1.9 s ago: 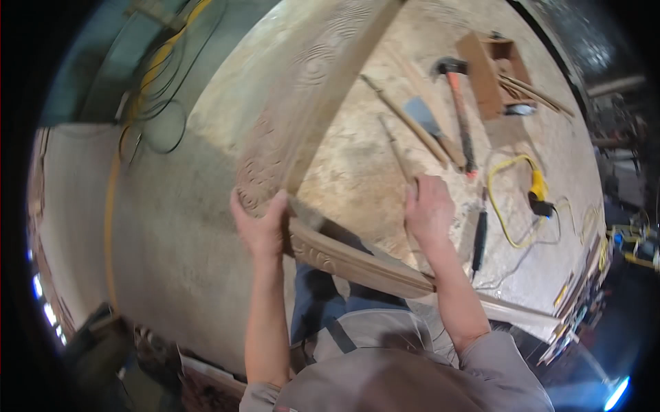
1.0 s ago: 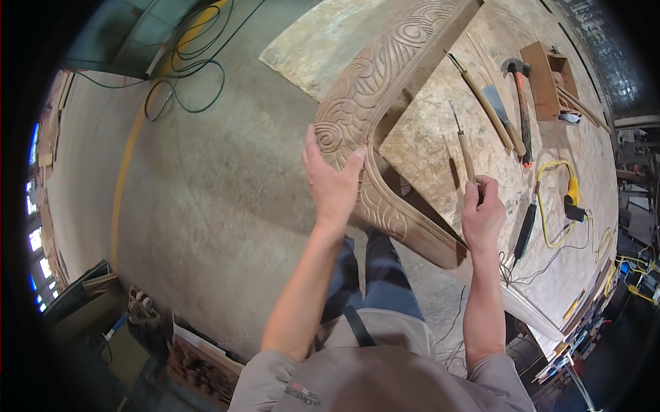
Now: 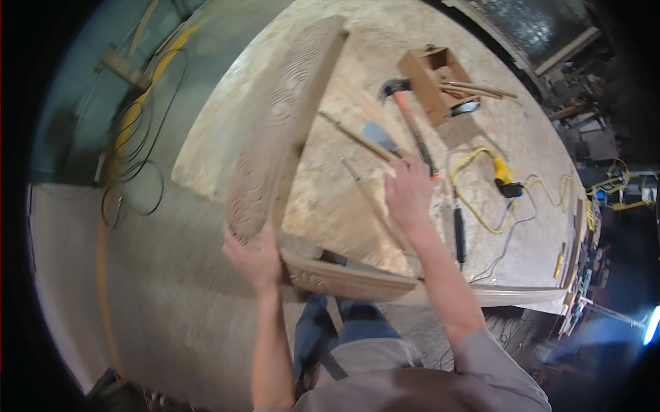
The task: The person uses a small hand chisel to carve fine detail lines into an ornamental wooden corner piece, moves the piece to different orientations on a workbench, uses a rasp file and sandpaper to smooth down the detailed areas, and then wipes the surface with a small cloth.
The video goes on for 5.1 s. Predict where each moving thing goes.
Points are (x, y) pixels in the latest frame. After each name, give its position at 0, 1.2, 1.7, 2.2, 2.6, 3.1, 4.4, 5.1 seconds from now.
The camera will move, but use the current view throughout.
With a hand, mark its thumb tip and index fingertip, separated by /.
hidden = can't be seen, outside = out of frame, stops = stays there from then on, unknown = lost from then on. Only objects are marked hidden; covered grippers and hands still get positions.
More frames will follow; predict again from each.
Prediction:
wide flat chisel with long wooden handle: (485, 90) (493, 106) (459, 166) (307, 283) (299, 281) (294, 281) stops
left hand: (264, 227)/(224, 222) (249, 235)/(216, 229) (260, 227)/(224, 216) (288, 238)/(234, 209) (281, 234)/(235, 206) (278, 233)/(236, 206) (279, 230)/(236, 204) (276, 228)/(235, 203)
right hand: (388, 177)/(394, 164) (509, 126)/(508, 120) (455, 205)/(449, 188) (318, 321)/(318, 297) (307, 320)/(308, 296) (300, 321)/(301, 298) (300, 316)/(300, 295) (299, 312)/(298, 292)

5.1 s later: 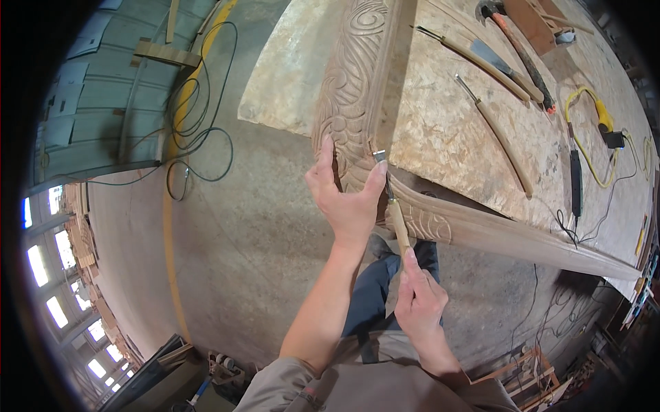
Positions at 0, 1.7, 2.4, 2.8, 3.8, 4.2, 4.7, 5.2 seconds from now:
wide flat chisel with long wooden handle: (400, 229) (396, 230) (420, 231) (411, 230) (406, 246) (356, 254) (301, 228) (305, 234)
left hand: (381, 165)/(326, 137) (375, 167)/(325, 136) (355, 141)/(325, 133) (367, 161)/(332, 135) (342, 159)/(354, 110) (349, 155)/(380, 121) (342, 174)/(367, 179) (343, 174)/(367, 179)
right hand: (405, 272)/(408, 246) (406, 286)/(407, 251) (426, 281)/(433, 252) (420, 278)/(425, 249) (422, 296)/(420, 272) (339, 307)/(352, 283) (296, 225)/(331, 209) (306, 230)/(337, 210)

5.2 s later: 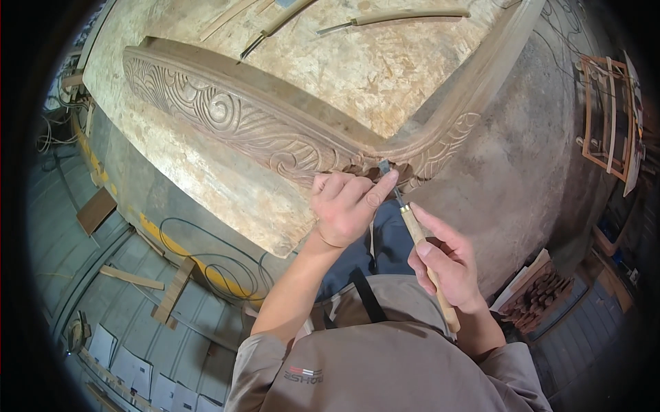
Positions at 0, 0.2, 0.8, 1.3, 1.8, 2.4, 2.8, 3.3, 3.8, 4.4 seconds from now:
narrow-bladed chisel with long wooden handle: (394, 15) (394, 15) (394, 15) (394, 15) (394, 15) (394, 15) (394, 15) (394, 15) (390, 17) (430, 245)
wide flat chisel with long wooden handle: (421, 245) (416, 244) (405, 255) (413, 252) (398, 260) (400, 263) (395, 246) (440, 6) outside outside
left hand: (378, 185)/(397, 172) (378, 189)/(395, 172) (377, 190)/(392, 171) (378, 186)/(390, 168) (379, 190)/(391, 167) (375, 183)/(386, 156) (377, 185)/(387, 159) (357, 163)/(349, 129) (316, 170)/(302, 149) (364, 201)/(373, 177)
right hand: (420, 245)/(411, 207) (415, 245)/(408, 208) (397, 244)/(396, 211) (400, 235)/(398, 211) (388, 228)/(391, 209) (388, 218)/(388, 198) (394, 230)/(398, 205) (437, 16)/outside (387, 26)/(373, 15) (419, 216)/(412, 198)

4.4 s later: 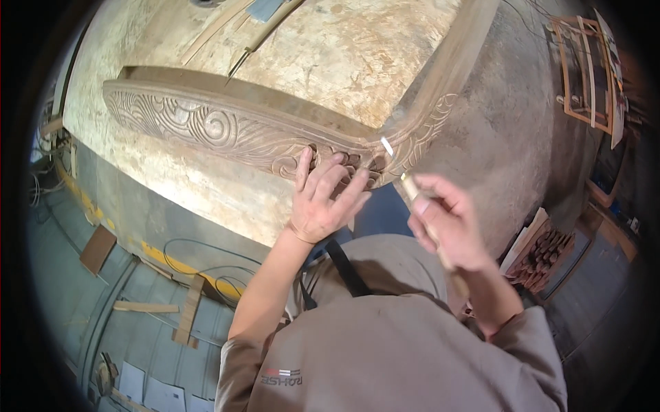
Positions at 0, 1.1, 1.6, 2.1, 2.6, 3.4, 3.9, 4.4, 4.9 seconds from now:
narrow-bladed chisel with long wooden handle: (428, 218) (381, 233) (389, 239) (363, 228) (369, 238) (447, 96) (391, 81) (395, 85) (400, 90)
left hand: (362, 190)/(367, 167) (364, 193)/(367, 168) (363, 187)/(369, 165) (357, 190)/(365, 167) (357, 187)/(364, 161) (336, 155)/(322, 128) (280, 140)/(258, 108) (282, 137)/(260, 107) (285, 138)/(262, 107)
right hand: (414, 195)/(405, 180) (372, 216)/(358, 203) (381, 214)/(363, 201) (359, 216)/(351, 196) (359, 212)/(346, 203) (456, 83)/(437, 95) (388, 68)/(373, 90) unknown

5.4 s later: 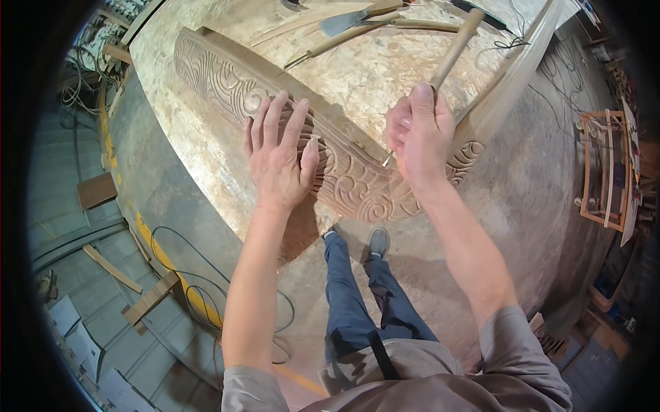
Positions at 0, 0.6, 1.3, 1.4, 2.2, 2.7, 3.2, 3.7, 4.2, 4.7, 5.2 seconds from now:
narrow-bladed chisel with long wooden handle: (433, 88) (420, 88) (441, 92) (440, 94) (404, 82) (438, 87) (434, 92) (422, 86) (457, 100) (443, 248) (438, 256)
left hand: (315, 140)/(307, 102) (314, 139)/(309, 101) (310, 140)/(305, 102) (311, 140)/(305, 102) (314, 141)/(307, 102) (310, 141)/(305, 103) (309, 140)/(305, 102) (310, 142)/(305, 103) (312, 140)/(305, 103) (338, 170)/(339, 132) (385, 225)/(400, 192)
right hand: (421, 79)/(414, 103) (406, 82)/(403, 101) (429, 91)/(416, 109) (430, 95)/(416, 108) (399, 78)/(399, 103) (431, 83)/(419, 110) (424, 89)/(413, 107) (411, 82)/(404, 106) (452, 91)/(446, 110) (427, 238)/(438, 224) (426, 242)/(431, 230)

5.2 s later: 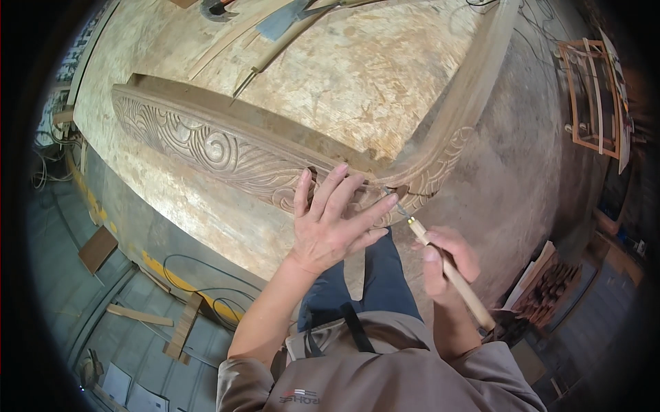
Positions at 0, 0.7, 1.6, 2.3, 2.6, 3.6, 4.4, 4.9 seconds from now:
narrow-bladed chisel with long wooden handle: (441, 257) (454, 247) (392, 259) (458, 188) (392, 3) hidden hidden hidden
left hand: (384, 227)/(393, 197) (387, 228)/(393, 192) (389, 226)/(388, 189) (387, 213)/(400, 183) (366, 192)/(369, 179) (385, 125)/(384, 122) outside (537, 39)/(534, 36)
right hand: (428, 245)/(431, 234) (436, 234)/(435, 224) (387, 245)/(395, 241) (465, 162)/(470, 150) outside (534, 101)/(533, 103) outside outside

